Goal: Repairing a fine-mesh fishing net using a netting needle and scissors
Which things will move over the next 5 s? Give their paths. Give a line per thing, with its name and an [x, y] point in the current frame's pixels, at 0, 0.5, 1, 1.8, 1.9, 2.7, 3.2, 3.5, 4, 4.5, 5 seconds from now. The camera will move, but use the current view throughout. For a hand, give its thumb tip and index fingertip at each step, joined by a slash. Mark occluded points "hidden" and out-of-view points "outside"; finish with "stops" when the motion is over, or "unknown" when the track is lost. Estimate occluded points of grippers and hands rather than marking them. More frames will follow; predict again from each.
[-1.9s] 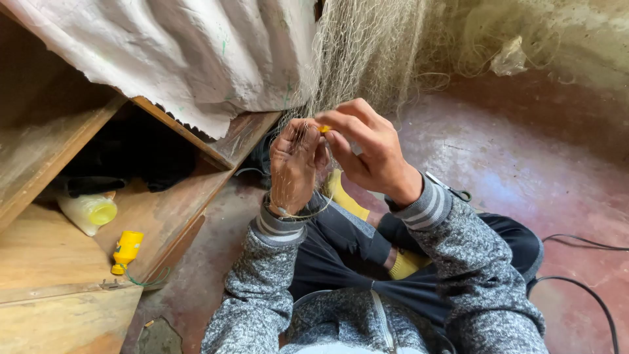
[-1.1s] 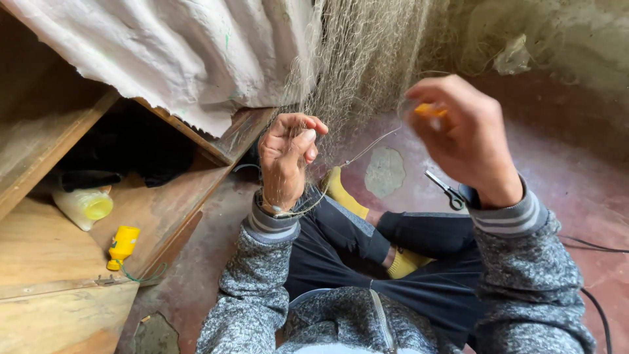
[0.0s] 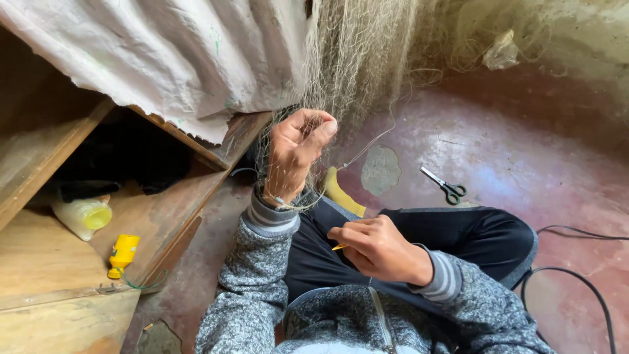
yellow netting needle: [340, 247] [342, 259] [376, 233] [450, 325] stops
black-handled scissors: [444, 186] [444, 186] [444, 186] [444, 186] [444, 186] [361, 208] [384, 175] [347, 145] [347, 138] [345, 139] [352, 167]
fine-mesh fishing net: [354, 59] [353, 55] [356, 52] [349, 54] [348, 52] [336, 48] [351, 58] [356, 60] stops
left hand: [331, 124]/[332, 120] [329, 122]/[327, 123] [306, 115]/[315, 119] [290, 110]/[307, 123] [266, 107]/[306, 119] [255, 110]/[299, 115] [286, 106]/[319, 115] [291, 103]/[322, 113] [299, 105]/[326, 114] [299, 108]/[324, 115] [293, 108]/[322, 117]
right hand: [346, 239]/[329, 237] [347, 249]/[335, 248] [385, 229]/[375, 220] [446, 118]/[441, 99] [415, 143]/[428, 145] [373, 206]/[376, 205] [380, 186]/[384, 158] [353, 163]/[352, 138] [350, 158]/[351, 130] [352, 159]/[350, 134] [358, 196]/[347, 167]

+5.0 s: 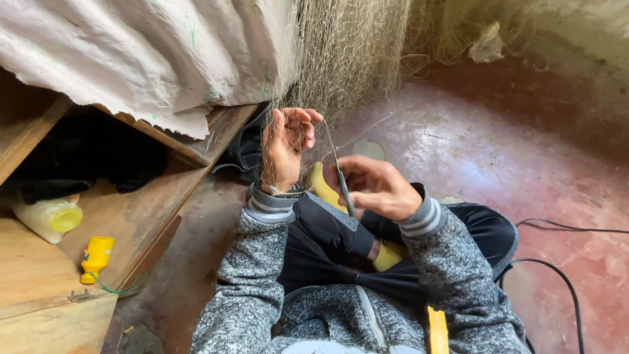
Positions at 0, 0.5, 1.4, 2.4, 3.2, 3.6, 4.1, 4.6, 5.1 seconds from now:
black-handled scissors: [339, 172] [343, 169] [361, 170] [382, 172] [388, 182] [391, 187] stops
fine-mesh fishing net: [344, 59] [342, 62] [347, 64] [347, 66] [356, 65] [368, 85] [383, 93] [378, 86] [379, 77]
left hand: [276, 109]/[306, 119] [268, 113]/[314, 120] [253, 118]/[316, 120] [227, 116]/[285, 117] [205, 118]/[227, 98] [221, 103]/[231, 91] [230, 119]/[219, 102] [229, 130]/[229, 120] [219, 118]/[224, 110]
right hand: [345, 203]/[334, 172] [353, 205]/[334, 174] [369, 205]/[351, 172] [382, 190]/[383, 170] [408, 167]/[385, 155] [439, 195]/[421, 190] [467, 205]/[449, 200] [471, 204]/[451, 201] [464, 204]/[439, 206]

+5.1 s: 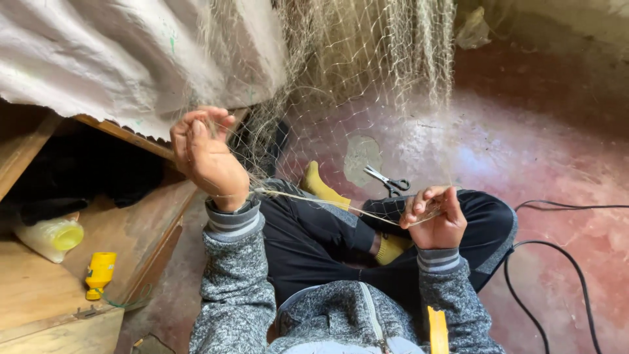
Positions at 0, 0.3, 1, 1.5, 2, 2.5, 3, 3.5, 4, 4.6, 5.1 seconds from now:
fine-mesh fishing net: [354, 69] [364, 69] [364, 74] [363, 60] [377, 53] [378, 38] [378, 14] [371, 9] [366, 12] [371, 11] [376, 17]
left hand: [196, 124]/[201, 115] [258, 121]/[276, 121] [289, 154]/[305, 159] [260, 151]/[281, 143] [300, 123]/[306, 119] [294, 118]/[300, 118] [285, 116]/[292, 117] [271, 115]/[289, 124] [259, 117]/[276, 125] [284, 118]/[304, 120] [284, 128]/[285, 138]
right hand: [455, 190]/[429, 195] [434, 193]/[406, 198] [387, 168]/[385, 154] [393, 99]/[385, 95] [429, 119]/[424, 122] [428, 108]/[423, 106] [428, 105]/[423, 104] [427, 108]/[419, 106] [437, 109]/[425, 100] [419, 120]/[416, 97] [437, 102]/[434, 97]

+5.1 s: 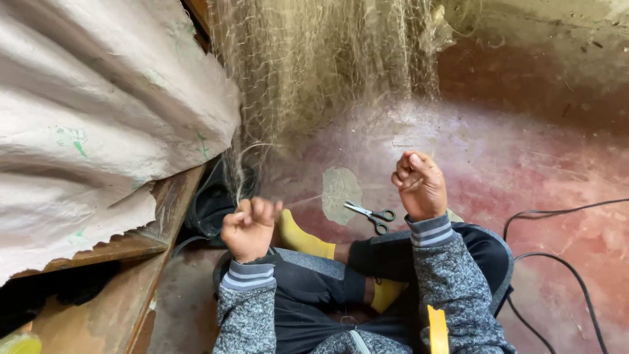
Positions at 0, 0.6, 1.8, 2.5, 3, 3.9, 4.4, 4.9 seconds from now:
fine-mesh fishing net: [324, 74] [329, 77] [324, 73] [329, 70] [347, 74] stops
left hand: [242, 215]/[245, 224] [273, 218]/[279, 220] [236, 211]/[243, 223] [225, 199]/[239, 196] [202, 202]/[219, 195] [195, 202]/[222, 195] stops
right hand: [411, 158]/[407, 153] [414, 159]/[408, 157] [435, 160]/[426, 156] [445, 160]/[435, 153] [492, 161]/[486, 149] [474, 163]/[476, 150] [479, 164]/[483, 158] [472, 167]/[480, 159]

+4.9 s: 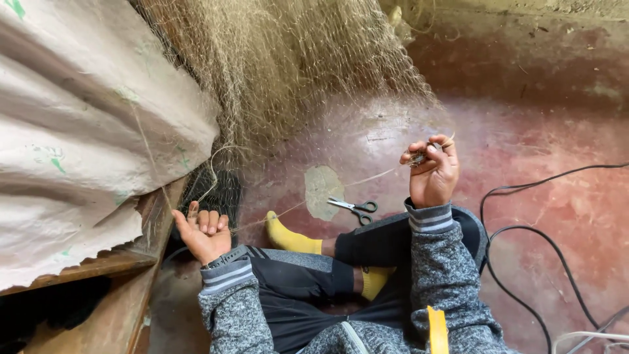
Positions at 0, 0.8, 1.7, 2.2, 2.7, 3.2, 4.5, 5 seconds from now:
fine-mesh fishing net: [300, 74] [284, 81] [278, 98] [283, 84] [278, 81] [280, 81] [271, 83] [277, 82]
left hand: [174, 209]/[195, 202] [248, 197]/[238, 187] [237, 206]/[243, 202] [201, 187]/[205, 183] [210, 184]/[216, 183] [201, 186]/[208, 183] [201, 182]/[212, 183] [269, 197]/[302, 196]
right hand: [430, 147]/[436, 139] [341, 188]/[340, 182] [374, 140]/[342, 111] [403, 115]/[388, 117] [406, 116]/[388, 111] [404, 129]/[405, 103] [364, 179]/[362, 149] [345, 196]/[339, 168]

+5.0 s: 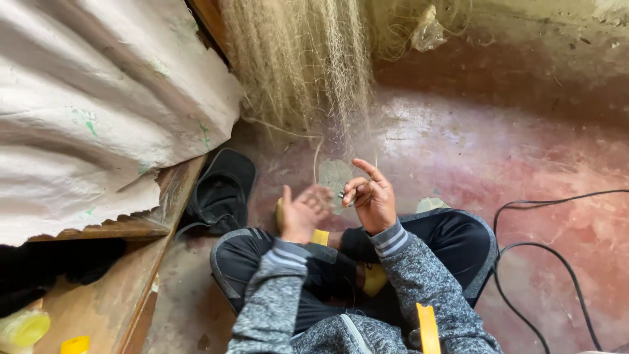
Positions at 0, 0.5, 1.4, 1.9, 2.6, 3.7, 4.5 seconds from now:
black-handled scissors: [343, 196] [343, 196] [343, 196] [336, 200] [325, 228] [272, 200] [277, 199]
fine-mesh fishing net: [305, 69] [306, 74] [257, 87] [234, 94] [228, 99] [222, 107] [223, 110]
left hand: [284, 182]/[316, 185] [269, 166]/[293, 130] [234, 175]/[243, 176] [229, 173]/[238, 175] [229, 173]/[238, 176] [232, 178]/[240, 181] [231, 183]/[240, 189]
right hand: [359, 190]/[356, 161] [354, 198]/[351, 167] [363, 176]/[351, 162] [337, 204]/[344, 198] [321, 234]/[317, 229] [291, 221]/[278, 191] [300, 215]/[282, 189]

